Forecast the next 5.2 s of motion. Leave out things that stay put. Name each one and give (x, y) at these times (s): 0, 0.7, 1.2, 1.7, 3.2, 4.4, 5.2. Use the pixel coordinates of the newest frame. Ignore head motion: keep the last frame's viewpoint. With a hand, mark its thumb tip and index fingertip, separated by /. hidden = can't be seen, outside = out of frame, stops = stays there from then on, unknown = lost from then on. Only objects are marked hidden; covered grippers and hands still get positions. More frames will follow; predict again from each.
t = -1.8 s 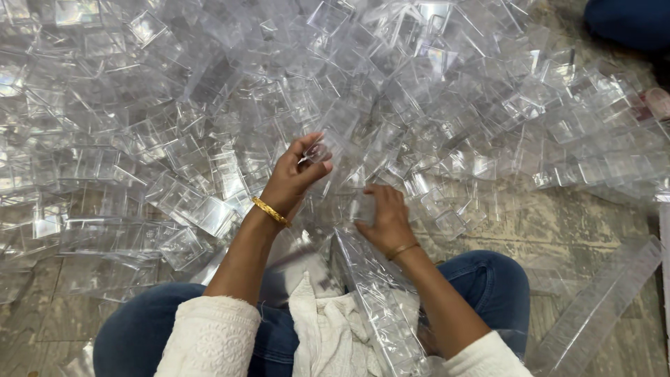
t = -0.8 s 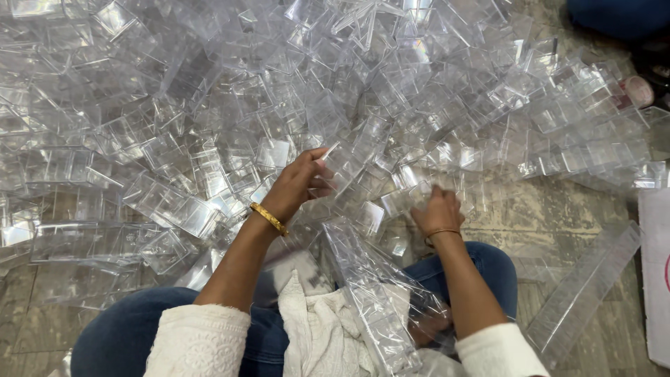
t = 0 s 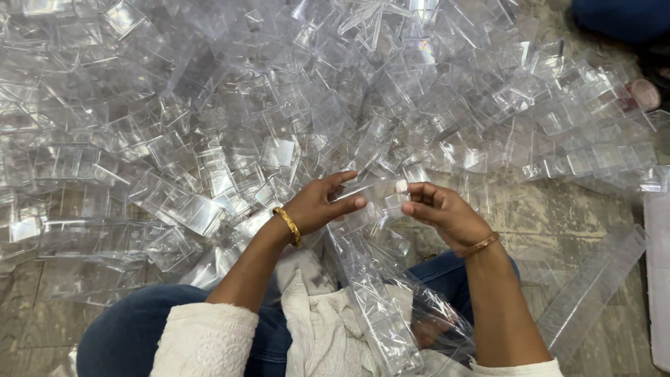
long stack of clear plastic boxes: (364, 200) (350, 187) (372, 182) (370, 180) (369, 167) (378, 178) (363, 188)
small clear plastic box: hidden (411, 179) (393, 161) hidden hidden hidden hidden
left hand: (365, 206)/(354, 173) (346, 184)/(331, 176) (356, 188)/(351, 168) (353, 184)/(356, 161) (350, 178)/(338, 166) (356, 190)/(349, 178) (352, 195)/(342, 184)
right hand: (402, 207)/(396, 189) (402, 188)/(407, 180) (401, 179)/(402, 141) (407, 173)/(412, 152) (395, 166)/(418, 129) (419, 169)/(425, 148) (445, 158)/(464, 142)

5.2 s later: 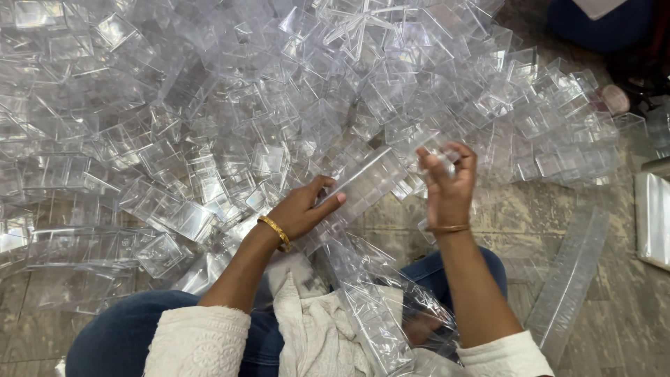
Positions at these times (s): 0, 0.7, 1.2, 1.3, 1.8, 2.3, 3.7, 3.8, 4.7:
long stack of clear plastic boxes: (354, 193) (357, 204) (351, 203) (350, 205) (369, 218) (375, 218) (358, 206) (353, 208) (344, 197)
small clear plastic box: (438, 155) (408, 184) hidden hidden hidden hidden hidden hidden hidden
small clear plastic box: hidden hidden (452, 195) (458, 192) (438, 200) hidden hidden hidden hidden
small clear plastic box: hidden hidden hidden hidden hidden hidden (471, 185) (489, 177) (603, 282)
left hand: (343, 199)/(333, 189) (347, 208)/(337, 195) (344, 206)/(330, 188) (345, 207)/(330, 190) (349, 223)/(339, 201) (349, 227)/(341, 200) (343, 217)/(333, 188) (344, 214)/(336, 191) (327, 205)/(323, 185)
right hand: (431, 162)/(449, 146) (419, 186)/(418, 173) (440, 207)/(467, 190) (445, 205)/(466, 188) (459, 192)/(433, 192) (460, 190)/(441, 194) (472, 187)/(485, 171) (507, 188)/(507, 172) (581, 271)/(621, 260)

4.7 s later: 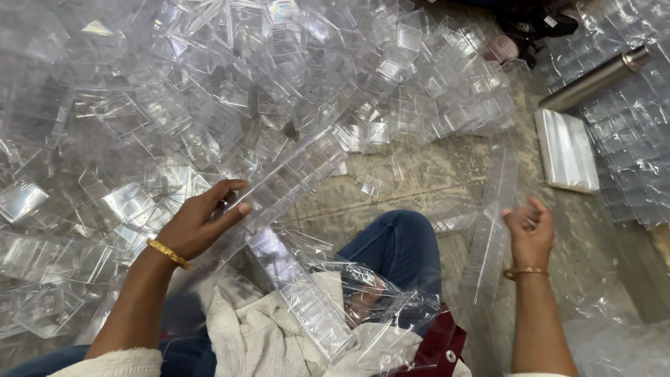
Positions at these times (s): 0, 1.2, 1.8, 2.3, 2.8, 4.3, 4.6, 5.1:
long stack of clear plastic boxes: (267, 196) (269, 199) (282, 195) (293, 204) (271, 265) (224, 267) (225, 266) (220, 271)
small clear plastic box: hidden (373, 172) (347, 161) hidden hidden hidden hidden hidden
small clear plastic box: hidden hidden hidden hidden (313, 216) (498, 213) (486, 224) hidden
left hand: (247, 208)/(244, 189) (259, 212)/(247, 181) (269, 217)/(254, 179) (273, 225)/(265, 183) (310, 254)/(291, 203) (254, 215)/(246, 189) (256, 217)/(246, 191) (246, 206)/(235, 188)
right hand: (503, 211)/(532, 194) (360, 201)/(373, 177) (344, 188)/(341, 143) (360, 197)/(355, 157) (317, 247)/(304, 211) (478, 219)/(508, 197) (471, 227)/(497, 203) (329, 201)/(342, 177)

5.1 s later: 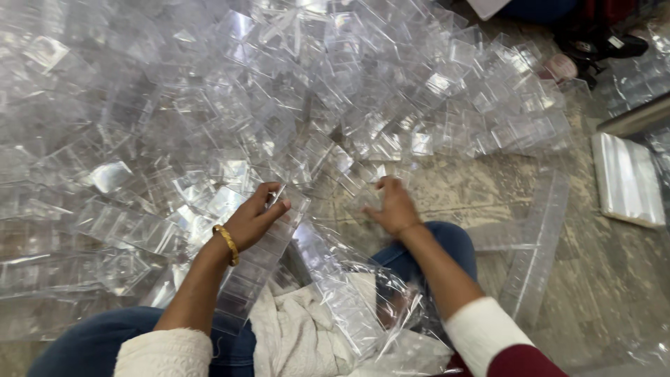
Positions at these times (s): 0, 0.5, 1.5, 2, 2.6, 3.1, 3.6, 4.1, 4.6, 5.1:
long stack of clear plastic boxes: (260, 262) (265, 260) (274, 247) (287, 237) (306, 285) (304, 147) (299, 161) (306, 159) (324, 169) (339, 183)
small clear plastic box: (371, 197) (321, 191) hidden hidden hidden hidden hidden hidden hidden hidden
small clear plastic box: hidden hidden (374, 174) (331, 179) hidden hidden hidden hidden hidden hidden
left hand: (290, 203)/(279, 186) (297, 204)/(285, 180) (300, 201)/(294, 182) (308, 213)/(301, 195) (272, 243)/(271, 235) (259, 172)/(278, 157) (265, 174)/(288, 173) (270, 177)/(287, 168) (286, 183)/(301, 177) (299, 193)/(313, 187)
right hand: (365, 208)/(380, 185) (334, 185)/(331, 181) (367, 175)/(382, 158) (329, 183)/(335, 172) (384, 278)/(359, 252) (316, 240)/(333, 192) (305, 268)/(312, 207) (309, 265)/(315, 210) (323, 238)/(330, 212) (361, 204)/(367, 175)

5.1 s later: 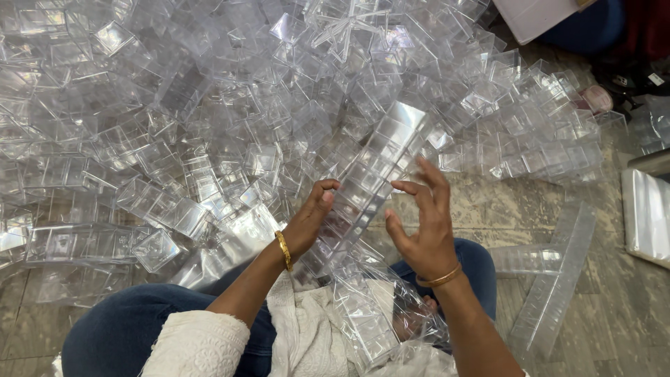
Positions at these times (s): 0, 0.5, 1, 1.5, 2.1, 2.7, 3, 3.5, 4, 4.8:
long stack of clear plastic boxes: (366, 188) (373, 195) (322, 181) (321, 206) (329, 210) (559, 297) (500, 353) (416, 268) (376, 264) (376, 264)
clear plastic bag with stacked boxes: (368, 312) (368, 312) (368, 312) (368, 312) (368, 312) (385, 304) (367, 285) (401, 275) (386, 284) (386, 284)
left hand: (327, 194)/(339, 190) (330, 196)/(345, 190) (283, 166)/(307, 163) (277, 167)/(275, 145) (293, 162)/(295, 141) (433, 279)/(449, 276) (462, 301)/(484, 286) (522, 374)/(534, 349) (295, 192)/(310, 165) (298, 175)/(278, 166)
right hand: (388, 212)/(397, 183) (430, 177)/(441, 147) (340, 247)/(366, 194) (348, 277)/(359, 231) (354, 276)/(360, 238) (531, 376)/(562, 335) outside/(559, 372) (456, 352)/(455, 317) (582, 289)/(577, 275) (353, 182)/(369, 163)

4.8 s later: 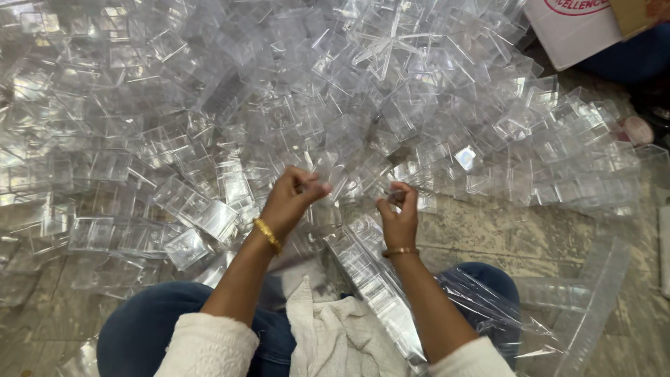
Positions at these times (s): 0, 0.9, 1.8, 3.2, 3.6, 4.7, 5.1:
short stack of clear plastic boxes: (319, 178) (308, 170) (345, 187) (307, 162) (310, 160) (330, 190) (346, 197)
small clear plastic box: hidden hidden hidden hidden hidden (400, 177) (361, 182)
left hand: (324, 185)/(304, 174) (309, 170)/(296, 159) (333, 179)/(323, 156) (298, 168)/(295, 138) (301, 167)/(296, 137) (325, 175)/(323, 166) (344, 193)/(328, 167)
right hand: (377, 195)/(394, 178) (334, 129)/(355, 113) (368, 225)/(371, 191) (580, 300)/(615, 283) (571, 307)/(605, 290) (385, 180)/(397, 164) (363, 168)/(368, 156)

